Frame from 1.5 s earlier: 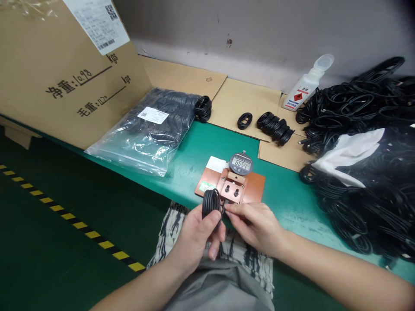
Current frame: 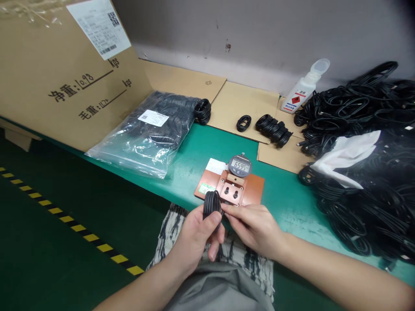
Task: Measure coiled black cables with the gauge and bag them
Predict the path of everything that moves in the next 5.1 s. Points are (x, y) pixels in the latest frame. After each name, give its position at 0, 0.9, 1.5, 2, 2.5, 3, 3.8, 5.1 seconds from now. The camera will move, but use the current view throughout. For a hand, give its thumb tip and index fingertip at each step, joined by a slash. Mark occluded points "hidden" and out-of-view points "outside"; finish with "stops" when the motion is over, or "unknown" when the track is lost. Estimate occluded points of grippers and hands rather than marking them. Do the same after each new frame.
coiled black cable: (212, 209) (219, 238) (232, 250) (229, 233) (227, 233) (224, 250) (225, 244) (214, 215)
left hand: (220, 210)/(222, 217) (223, 264)/(231, 243) (227, 250)/(243, 265) (222, 229)/(232, 216) (221, 228)/(233, 219) (235, 237)/(230, 235) (239, 276)/(236, 239) (219, 231)/(222, 223)
right hand: (231, 215)/(220, 208) (235, 232)/(233, 237) (238, 247)/(237, 247) (233, 239)/(245, 239) (231, 248)/(247, 244) (233, 234)/(231, 230) (236, 226)/(244, 229) (231, 217)/(222, 210)

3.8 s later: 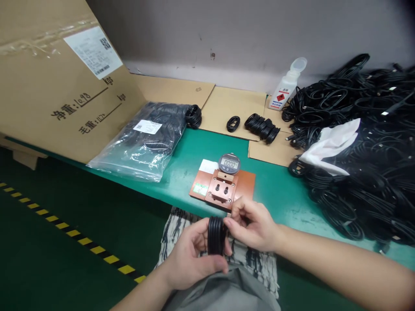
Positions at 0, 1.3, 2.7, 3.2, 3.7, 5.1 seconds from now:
coiled black cable: (217, 237) (205, 211) (206, 208) (207, 208) (207, 208) (200, 201)
left hand: (228, 263)/(227, 232) (209, 225)/(215, 218) (209, 219)/(216, 215) (210, 219)/(217, 214) (209, 219)/(217, 216) (209, 220)/(211, 197)
right hand: (226, 219)/(234, 221) (222, 212)/(213, 206) (223, 210)/(214, 204) (224, 210)/(214, 204) (224, 210)/(214, 204) (230, 218)/(230, 222)

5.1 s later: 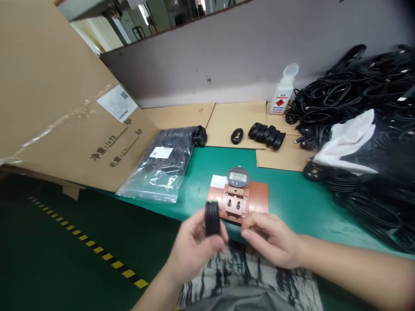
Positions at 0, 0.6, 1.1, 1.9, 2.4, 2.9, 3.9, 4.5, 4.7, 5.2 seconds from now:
coiled black cable: (213, 219) (196, 130) stops
coiled black cable: (237, 136) (237, 136) (237, 134) (232, 241) (229, 240) (230, 241) (237, 247) (233, 247) (229, 251) (220, 242)
left hand: (223, 238)/(224, 214) (205, 131)/(192, 134) (244, 141)/(237, 137) (227, 243)/(239, 232) (241, 244)/(240, 230) (240, 238)/(243, 233) (252, 281)/(227, 216) (252, 279)/(232, 223) (244, 289)/(230, 222) (233, 267)/(223, 216)
right hand: (245, 234)/(246, 238) (241, 239)/(246, 243) (242, 239)/(246, 242) (243, 232)/(239, 230) (240, 238)/(242, 242) (240, 237)/(242, 241) (240, 239)/(245, 242) (239, 238)/(251, 240) (242, 248)/(233, 246) (240, 240)/(228, 232)

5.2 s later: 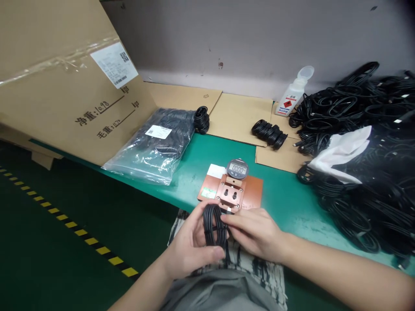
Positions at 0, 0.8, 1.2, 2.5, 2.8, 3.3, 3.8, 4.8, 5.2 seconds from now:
coiled black cable: (215, 228) (213, 221) (213, 217) (213, 214) (213, 214) (211, 232) (225, 241) (224, 231) (223, 232)
left hand: (226, 252)/(220, 204) (222, 240)/(217, 199) (220, 233)/(217, 196) (217, 230)/(216, 194) (217, 230)/(217, 195) (216, 263)/(217, 205) (233, 278)/(233, 213) (230, 234)/(229, 214) (229, 233)/(232, 226)
right hand: (233, 228)/(222, 220) (230, 218)/(220, 211) (231, 216)/(219, 207) (230, 215)/(220, 208) (231, 216)/(220, 208) (235, 222)/(230, 219) (235, 235)/(230, 237) (235, 231)/(233, 230) (234, 235)/(234, 233)

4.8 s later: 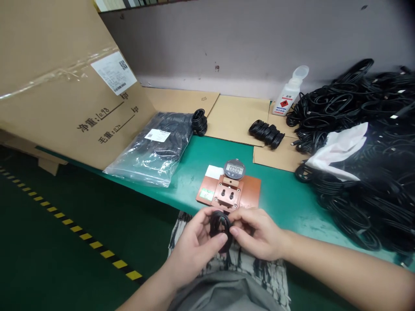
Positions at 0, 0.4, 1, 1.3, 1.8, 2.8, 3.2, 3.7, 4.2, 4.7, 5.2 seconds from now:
coiled black cable: (220, 231) (219, 232) (215, 236) (212, 233) (214, 228) (209, 218) (210, 214) (210, 215) (210, 216) (211, 216) (211, 227)
left hand: (226, 234)/(225, 214) (225, 233)/(228, 225) (227, 226)/(219, 222) (223, 223)/(220, 220) (207, 211)/(221, 214) (206, 231)/(217, 209) (205, 225)/(211, 196) (207, 227)/(208, 191) (209, 227)/(209, 196) (209, 227)/(210, 196) (209, 242)/(212, 205)
right hand: (232, 231)/(229, 230) (230, 234)/(230, 233) (232, 232)/(214, 230) (232, 227)/(216, 215) (234, 229)/(217, 215) (228, 219)/(215, 210) (228, 216)/(215, 207) (228, 215)/(215, 205) (229, 214)/(215, 206) (229, 215)/(215, 206) (228, 224)/(220, 217)

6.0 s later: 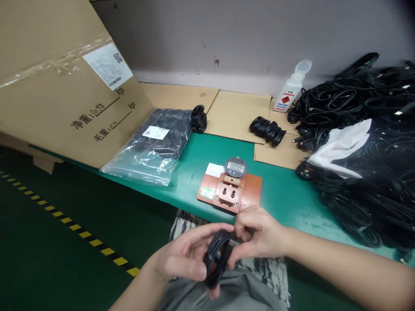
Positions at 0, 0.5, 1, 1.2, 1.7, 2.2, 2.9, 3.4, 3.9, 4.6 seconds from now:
coiled black cable: (218, 259) (219, 261) (219, 237) (218, 234) (222, 234) (222, 237) (228, 234) (230, 241) (226, 240) (215, 225)
left hand: (204, 280)/(231, 229) (200, 286)/(230, 229) (229, 277)/(223, 209) (229, 245)/(223, 215) (239, 248)/(230, 230) (235, 258)/(232, 242) (230, 251)/(236, 227) (226, 263)/(226, 215) (233, 253)/(218, 215) (224, 247)/(219, 203)
right hand: (232, 269)/(248, 241) (237, 260)/(245, 249) (234, 247)/(243, 247) (233, 248)/(238, 245) (232, 243)/(243, 245) (232, 253)/(244, 245) (232, 234)/(250, 235) (234, 237)/(252, 237) (232, 227)/(253, 234) (231, 226)/(221, 218)

